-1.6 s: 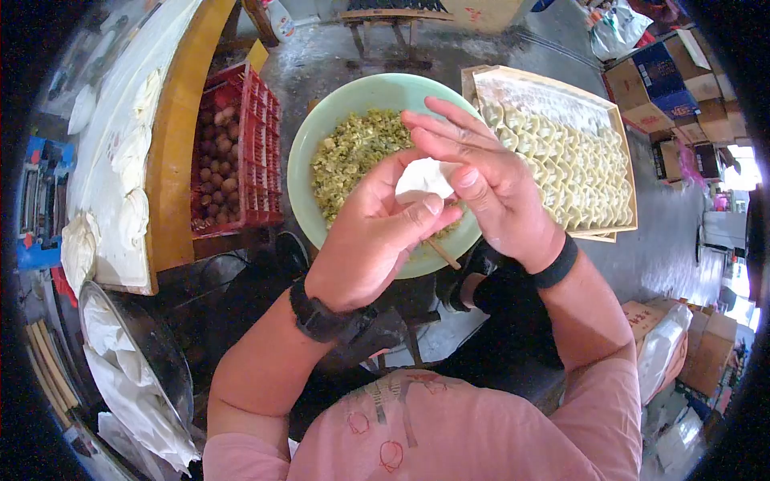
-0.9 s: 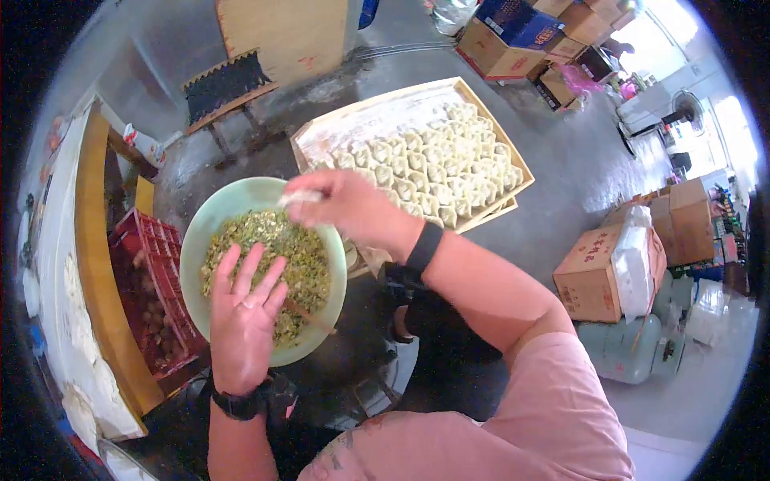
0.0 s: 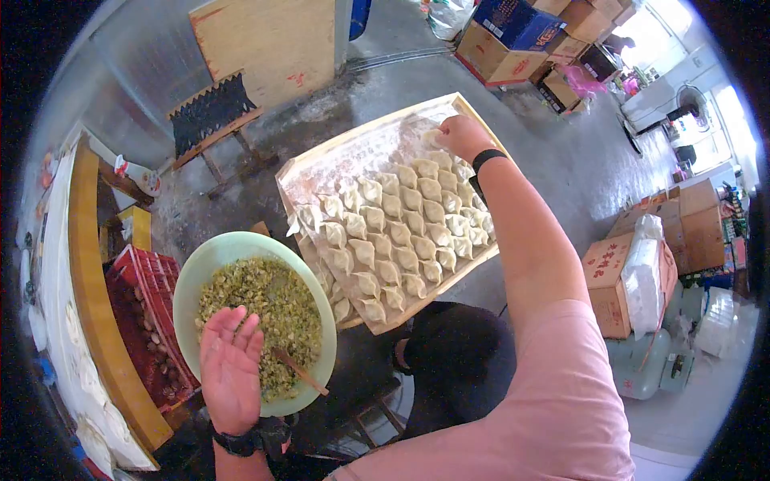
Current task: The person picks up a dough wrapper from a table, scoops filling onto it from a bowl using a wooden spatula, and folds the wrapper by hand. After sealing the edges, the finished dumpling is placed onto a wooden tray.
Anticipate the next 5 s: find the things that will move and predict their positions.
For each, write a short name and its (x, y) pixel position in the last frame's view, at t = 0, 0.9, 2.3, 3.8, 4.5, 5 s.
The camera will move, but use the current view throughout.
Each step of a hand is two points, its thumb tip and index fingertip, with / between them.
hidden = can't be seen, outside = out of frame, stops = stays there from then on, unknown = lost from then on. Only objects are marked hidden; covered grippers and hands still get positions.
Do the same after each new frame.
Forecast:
dough wrapper / dumpling: hidden hidden hidden hidden (133, 389) (169, 394)
wooden spatula: (300, 370) (300, 370) (283, 358) (284, 345) (277, 353) (252, 407)
left hand: (210, 338)/(223, 309) (210, 336)/(225, 314) (115, 427)/(108, 427) (109, 460)/(102, 449) (135, 399)/(121, 366) (148, 396)/(154, 362)
right hand: (439, 138)/(442, 135) (446, 138)/(447, 139) (292, 366)/(282, 359) (295, 346)/(291, 342) (287, 350)/(287, 346) (212, 391)/(238, 389)

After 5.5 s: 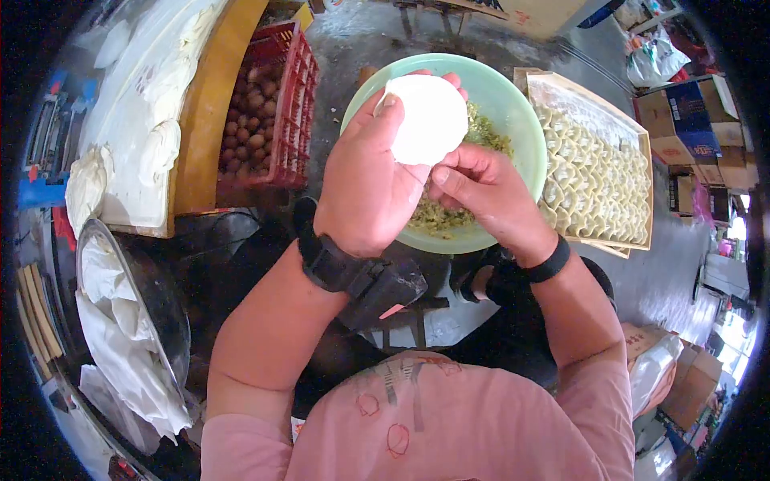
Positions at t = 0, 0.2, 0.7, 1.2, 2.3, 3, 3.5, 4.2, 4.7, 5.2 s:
dough wrapper / dumpling: (423, 118) (405, 116) (369, 110) (358, 114) (386, 140) (380, 141) (417, 156) (414, 157) (409, 148) (419, 142)
wooden spatula: (465, 198) (464, 195) (434, 172) (451, 203) (461, 150) (456, 182) (450, 153) (444, 159) (437, 162) (470, 195)
left hand: (396, 93)/(431, 73) (408, 117)/(416, 91) (369, 106)/(371, 85) (339, 99)/(357, 90) (336, 109)/(388, 103) (373, 121)/(382, 113) (362, 115)/(427, 122) (361, 115)/(425, 122) (352, 109)/(420, 108) (353, 102)/(422, 105)
right hand: (430, 178)/(425, 183) (472, 208)/(474, 197) (472, 183)/(452, 174) (464, 204)/(447, 200) (495, 174)/(473, 155) (484, 185)/(468, 180) (493, 169)/(476, 152) (487, 173)/(468, 157) (488, 187)/(471, 171) (487, 211)/(482, 203)

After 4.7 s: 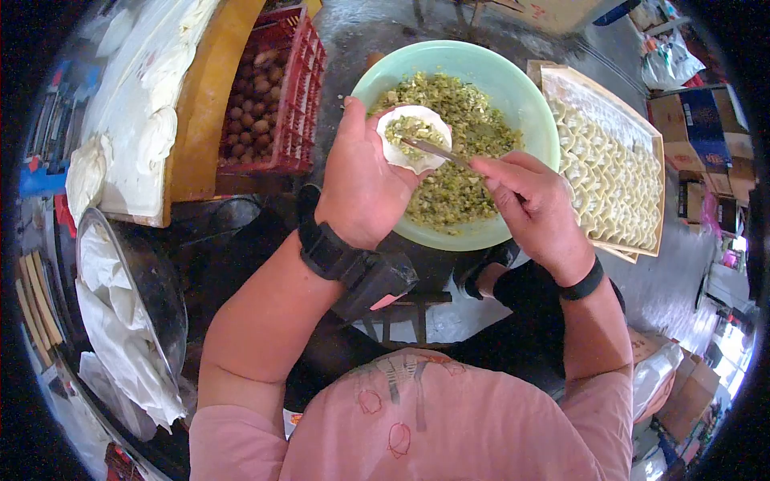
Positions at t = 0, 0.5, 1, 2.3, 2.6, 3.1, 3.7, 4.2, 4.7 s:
dough wrapper / dumpling: (414, 138) (425, 132) (462, 163) (482, 185) (481, 192) (511, 191) (532, 190) (536, 211) (524, 218)
wooden spatula: (444, 154) (478, 190) hidden (504, 221) stops
left hand: (354, 94)/(428, 96) (354, 88)/(429, 93) (392, 83)/(486, 120) (507, 252)/(502, 121) (530, 229)/(517, 150) (508, 196)/(515, 158) (512, 194)/(511, 143) (538, 233)/(548, 180) (540, 176)/(557, 173)
right hand: (497, 183)/(480, 165) (495, 208)/(491, 199) (490, 197)/(489, 186) (508, 175)/(516, 168) (508, 179)/(517, 176) (539, 276)/(565, 99) (566, 251)/(461, 126) (536, 255)/(470, 166) (538, 176)/(473, 157)

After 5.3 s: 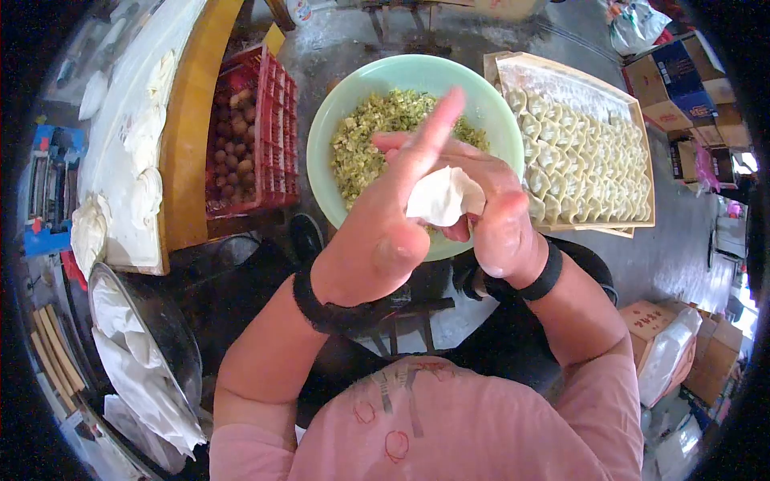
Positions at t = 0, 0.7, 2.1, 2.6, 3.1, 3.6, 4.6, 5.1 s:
dough wrapper / dumpling: (444, 197) (436, 192) (450, 158) (456, 164) (610, 106) (605, 116) (603, 116) hidden
left hand: (463, 222)/(458, 109) (462, 216)/(435, 110) (450, 175)/(454, 127) (467, 183)/(455, 129) (493, 156)/(483, 131) (478, 142)/(478, 128) (474, 130)/(478, 129) (377, 100)/(369, 82)
right hand: (498, 194)/(397, 173) (448, 193)/(453, 181) (477, 162)/(445, 121) (483, 184)/(484, 172) (617, 102)/(617, 103) (609, 113)/(609, 113) (608, 116)/(609, 123) (583, 120)/(578, 107)

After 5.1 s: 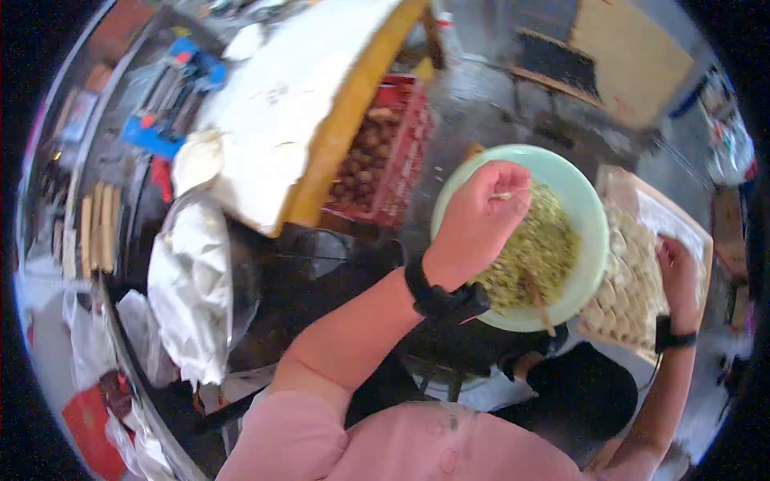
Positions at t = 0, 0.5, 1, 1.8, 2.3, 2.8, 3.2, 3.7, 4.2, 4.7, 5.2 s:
round white dough wrapper: hidden hidden hidden hidden (253, 139) (433, 167) (488, 202) (517, 211) (512, 206) (510, 216) (517, 223)
wooden spatula: (539, 302) (526, 287) (524, 284) (527, 283) (541, 274) (526, 274) (520, 280) (525, 285) (532, 292) (542, 304) (542, 304)
left hand: (522, 195)/(519, 176) (283, 166)/(275, 157) (271, 163)/(271, 164) (255, 162)/(255, 159) (234, 152)/(243, 133) (422, 176)/(443, 139) (482, 224)/(506, 177) (504, 183)/(541, 175) (493, 179)/(532, 157) unknown
right hand: (659, 252)/(660, 239) (532, 318)/(531, 292) (529, 316)/(528, 286) (537, 310)/(531, 291) (561, 287)/(554, 279) (550, 288)/(544, 281) (538, 302)/(535, 298) (489, 289)/(516, 219) (489, 320)/(498, 237) (506, 315)/(515, 240) (534, 278)/(551, 227)

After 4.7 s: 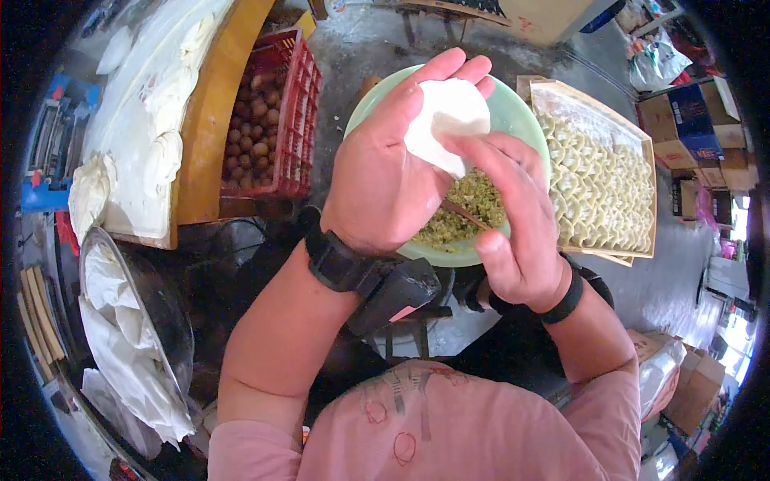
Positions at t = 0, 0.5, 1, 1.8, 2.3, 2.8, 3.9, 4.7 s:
round white dough wrapper: (446, 124) (454, 135) (522, 148) (527, 183) (524, 184) (523, 186) (513, 196) (540, 193)
right hand: (478, 255)/(459, 155) (494, 199)/(502, 131) (529, 138)/(531, 123) (521, 167)/(516, 151) (519, 170)/(514, 154) (516, 171)/(510, 164) (505, 194)/(493, 180) (533, 176)/(527, 171)

